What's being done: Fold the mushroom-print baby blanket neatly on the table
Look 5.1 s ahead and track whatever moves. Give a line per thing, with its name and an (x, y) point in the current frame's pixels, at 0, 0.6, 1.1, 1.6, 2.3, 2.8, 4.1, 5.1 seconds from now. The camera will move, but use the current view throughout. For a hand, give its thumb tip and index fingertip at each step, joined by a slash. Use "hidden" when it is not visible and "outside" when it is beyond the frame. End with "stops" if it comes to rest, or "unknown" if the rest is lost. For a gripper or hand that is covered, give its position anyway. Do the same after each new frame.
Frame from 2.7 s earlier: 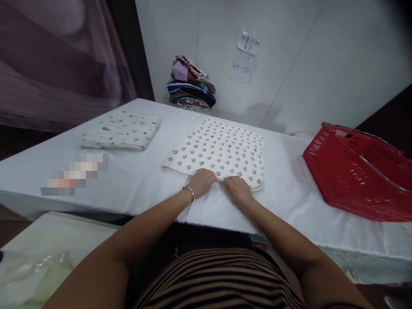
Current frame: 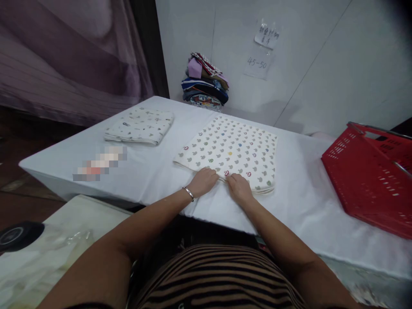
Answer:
left hand: (216, 178)/(214, 182) (218, 176)/(215, 180) (216, 181)/(214, 184) (218, 181)/(215, 182) (189, 169)/(192, 167) (176, 162)/(178, 162) (177, 164)/(177, 161) (173, 165)/(179, 163)
right hand: (228, 182)/(226, 179) (224, 180)/(226, 182) (225, 179)/(226, 179) (222, 184)/(224, 181) (227, 182)/(226, 182) (226, 183)/(226, 182) (226, 185)/(225, 185) (179, 161)/(178, 164)

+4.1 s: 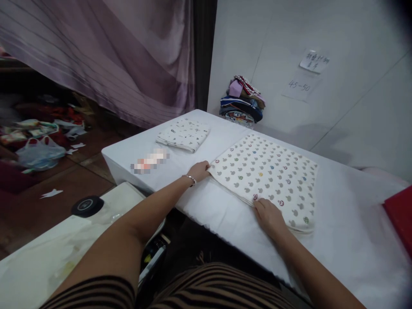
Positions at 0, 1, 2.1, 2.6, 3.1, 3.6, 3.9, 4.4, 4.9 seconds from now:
left hand: (209, 173)/(210, 170) (206, 173)/(211, 172) (207, 172)/(206, 174) (205, 173)/(205, 172) (207, 171)/(208, 172) (207, 171)/(210, 169) (215, 180)/(215, 183) (216, 180)/(215, 183) (217, 183)/(217, 184)
right hand: (256, 207)/(254, 206) (213, 171)/(210, 173) (222, 167)/(219, 162) (221, 168)/(220, 162) (220, 180)/(221, 173) (226, 181)/(222, 179) (226, 180)/(223, 181) (234, 175)/(231, 172) (236, 178)/(234, 172)

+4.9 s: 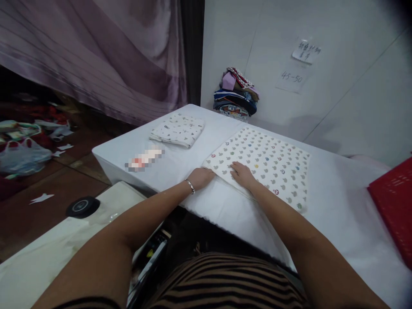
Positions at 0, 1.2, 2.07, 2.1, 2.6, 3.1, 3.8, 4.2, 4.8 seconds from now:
white mushroom-print baby blanket: (259, 163) (259, 161) (256, 156) (256, 156) (254, 157) (254, 157) (254, 156) (254, 156) (256, 160)
left hand: (214, 177)/(213, 178) (203, 170)/(201, 171) (199, 168)/(198, 169) (198, 168)/(198, 169) (198, 169)/(198, 171) (198, 169)/(197, 171) (198, 170)/(197, 172) (200, 168)/(199, 170) (201, 167)/(201, 167)
right hand: (232, 171)/(230, 166) (221, 162)/(217, 161) (219, 149)/(223, 144) (219, 149)/(223, 143) (224, 140)/(229, 137) (228, 134)/(232, 132) (235, 130)/(240, 129) (224, 156)/(224, 150) (239, 181)/(236, 173)

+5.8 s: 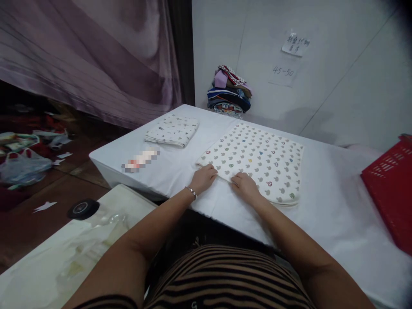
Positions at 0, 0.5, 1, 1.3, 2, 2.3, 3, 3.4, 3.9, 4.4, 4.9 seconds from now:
left hand: (215, 175)/(218, 175) (207, 175)/(210, 176) (203, 170)/(204, 173) (202, 167)/(203, 169) (206, 168)/(207, 172) (210, 170)/(211, 174) (211, 171)/(209, 175) (212, 170)/(209, 174) (205, 171)/(209, 169) (207, 172)/(208, 174) (206, 173)/(206, 174)
right hand: (232, 184)/(233, 185) (233, 180)/(231, 182) (233, 181)/(231, 182) (231, 183)/(228, 181) (231, 183)/(229, 182) (231, 181)/(229, 182) (217, 175)/(216, 174) (217, 172)/(216, 173) (217, 172)/(215, 172) (217, 172)/(215, 172) (214, 176)/(215, 175)

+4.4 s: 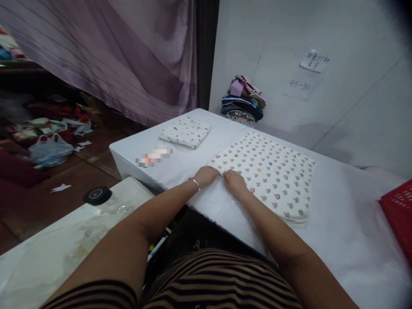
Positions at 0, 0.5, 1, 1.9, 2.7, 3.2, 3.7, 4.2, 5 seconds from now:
left hand: (216, 175)/(216, 178) (214, 177)/(213, 178) (209, 172)/(209, 173) (206, 172)/(206, 173) (204, 170)/(204, 172) (205, 168)/(205, 165) (205, 164)/(204, 164) (208, 165)/(208, 161) (296, 215)/(288, 217)
right hand: (225, 177)/(223, 177) (221, 180)/(222, 179) (223, 177)/(222, 178) (222, 177)/(222, 178) (222, 179)/(220, 178) (220, 178)/(219, 177) (223, 180)/(221, 178) (284, 224)/(276, 213) (307, 220)/(304, 218)

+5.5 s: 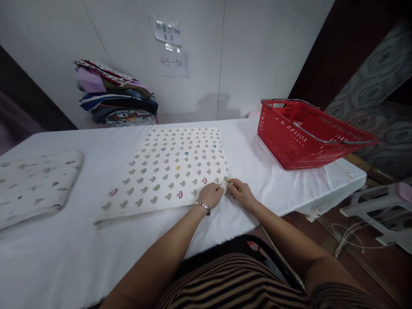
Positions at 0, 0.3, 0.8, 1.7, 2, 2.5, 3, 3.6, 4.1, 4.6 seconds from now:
left hand: (221, 188)/(220, 196) (222, 189)/(223, 193) (222, 189)/(223, 190) (225, 189)/(225, 192) (223, 187)/(223, 190) (226, 188)/(224, 188) (228, 193)/(226, 191) (224, 187)/(222, 188) (227, 191)/(226, 191) (231, 196)/(227, 192)

